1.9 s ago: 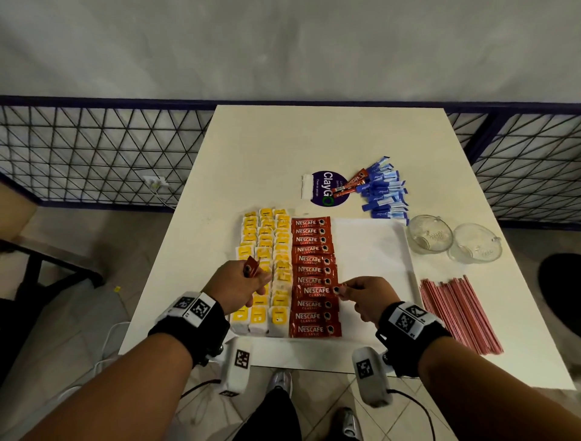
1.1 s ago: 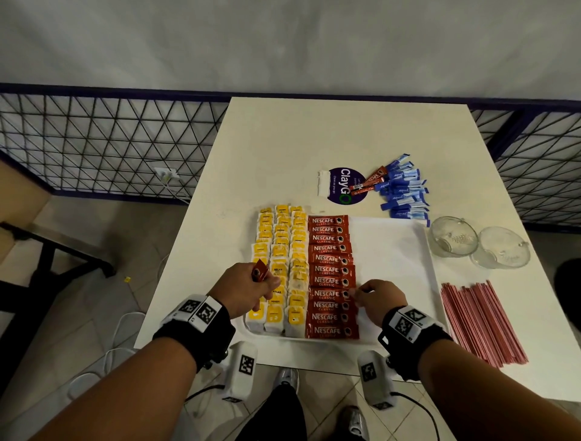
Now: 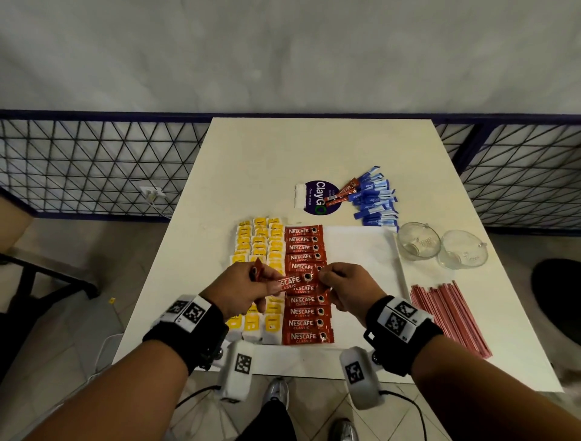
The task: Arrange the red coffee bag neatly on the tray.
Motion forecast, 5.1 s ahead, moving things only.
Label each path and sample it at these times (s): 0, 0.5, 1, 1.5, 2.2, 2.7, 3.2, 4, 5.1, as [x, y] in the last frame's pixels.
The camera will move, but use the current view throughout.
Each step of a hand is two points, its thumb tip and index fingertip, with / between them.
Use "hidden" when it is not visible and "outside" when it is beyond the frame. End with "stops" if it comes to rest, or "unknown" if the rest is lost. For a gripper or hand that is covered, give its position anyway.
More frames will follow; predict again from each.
red Nescafe sachet: [295, 280] [310, 304] [307, 311] [307, 312] [307, 312] [307, 312] [307, 312] [307, 312] hidden
red Nescafe sachet: hidden hidden hidden hidden [306, 289] [303, 289] [300, 294] [308, 323] [309, 327]
bunch of red Nescafe sachets: [257, 269] [239, 277] [227, 281] [238, 281] [275, 281] [264, 280] [255, 280] [236, 282] [303, 292]
left hand: [280, 285]/[280, 281] [258, 282]/[259, 284] [247, 285]/[247, 289] [261, 292]/[256, 291] [296, 294]/[296, 283] [284, 285]/[287, 287] [275, 289]/[276, 275] [247, 285]/[251, 282] [293, 297]/[294, 295]
right hand: [320, 272]/[316, 282] [337, 299]/[333, 308] [323, 303]/[331, 315] [321, 290]/[338, 311] [318, 278]/[316, 291] [322, 281]/[320, 288] [322, 290]/[322, 293] [327, 320]/[333, 326] [321, 282]/[323, 289]

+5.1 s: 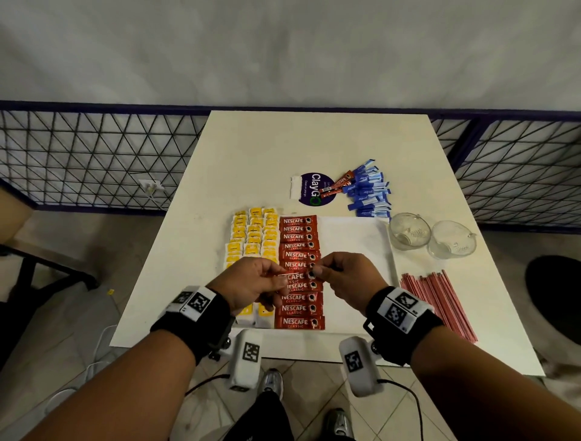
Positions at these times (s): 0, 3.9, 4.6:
small bunch of red coffee sachets: [338, 185] hidden [283, 193]

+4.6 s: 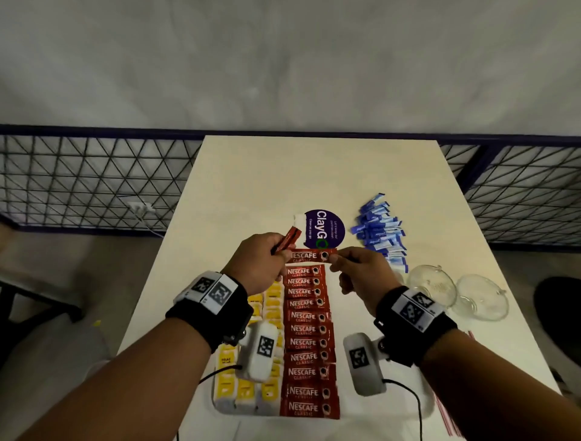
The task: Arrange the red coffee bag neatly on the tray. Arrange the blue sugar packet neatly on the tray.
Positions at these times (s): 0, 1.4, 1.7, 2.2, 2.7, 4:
small bunch of red coffee sachets: [287, 240] [260, 265] [298, 261] [307, 264] [305, 282] hidden
red Nescafe sachet: [310, 256] [303, 269] hidden hidden hidden hidden
left hand: [286, 248]/[292, 249] [262, 270]/[268, 269] [283, 260]/[291, 249] [272, 256]/[278, 261] [233, 282]/[222, 281] unknown
right hand: [333, 257]/[332, 266] [311, 244]/[318, 274] [311, 253]/[310, 263] [331, 263]/[325, 269] [321, 281]/[326, 289] unknown

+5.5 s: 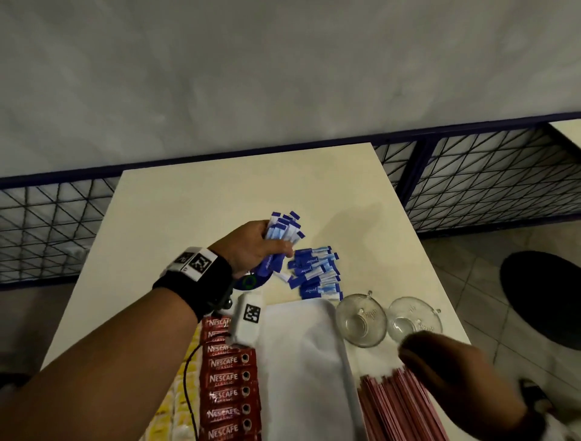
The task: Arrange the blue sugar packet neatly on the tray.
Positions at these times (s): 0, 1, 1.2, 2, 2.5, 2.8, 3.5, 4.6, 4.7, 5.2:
bunch of blue sugar packets: hidden [202, 292] [203, 289] [184, 309] [177, 314] [186, 318] [212, 297] [178, 314] stops
blue sugar packet: hidden [212, 318] [207, 325] [259, 329] [258, 321] [248, 326] stops
blue sugar packet: hidden hidden hidden hidden hidden hidden [244, 316] [274, 326] [274, 323] [274, 321]

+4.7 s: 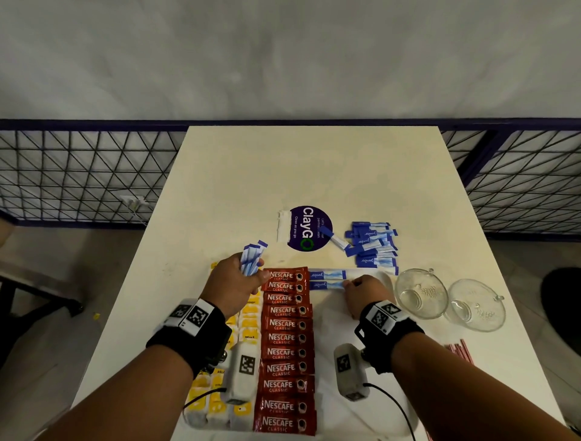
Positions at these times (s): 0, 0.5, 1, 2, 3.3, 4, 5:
bunch of blue sugar packets: [251, 258] [250, 260] [260, 268] [278, 271] [252, 271] [248, 271] [239, 288]
left hand: [267, 268]/[262, 264] [265, 270]/[260, 265] [276, 282]/[270, 278] [293, 267]/[296, 277] [270, 279]/[266, 278] [264, 279]/[262, 278] [255, 301]/[256, 301]
right hand: [346, 279]/[350, 291] [344, 279]/[350, 293] [335, 269]/[344, 289] [350, 271]/[345, 275] [352, 289]/[353, 299] [343, 288]/[352, 304] [287, 303]/[284, 310]

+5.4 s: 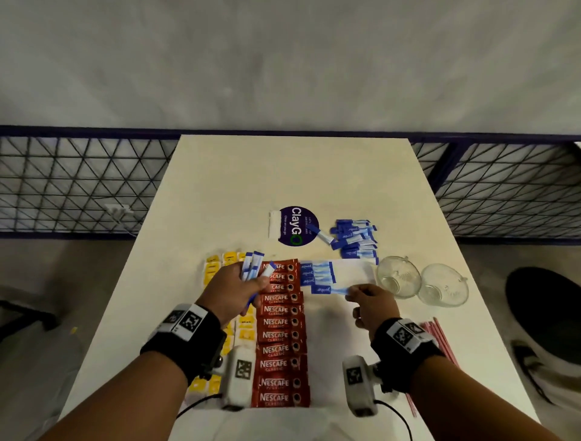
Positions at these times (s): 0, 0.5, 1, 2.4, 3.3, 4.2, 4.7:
bunch of blue sugar packets: [253, 269] [249, 276] [245, 275] [288, 266] [249, 271] [249, 274] [240, 275]
blue sugar packet: [330, 290] [319, 292] stops
blue sugar packet: hidden hidden hidden [324, 276] [319, 296] [317, 295] [309, 295]
left hand: [264, 275]/[266, 276] [260, 283]/[262, 278] [255, 283]/[257, 280] [303, 271]/[298, 275] [260, 277]/[260, 279] [261, 280]/[261, 282] [252, 281]/[253, 282]
right hand: [350, 290]/[347, 296] [338, 286]/[339, 297] [333, 284]/[341, 302] [343, 276]/[342, 273] [332, 293]/[338, 305] [329, 286]/[335, 294] [315, 284]/[308, 276]

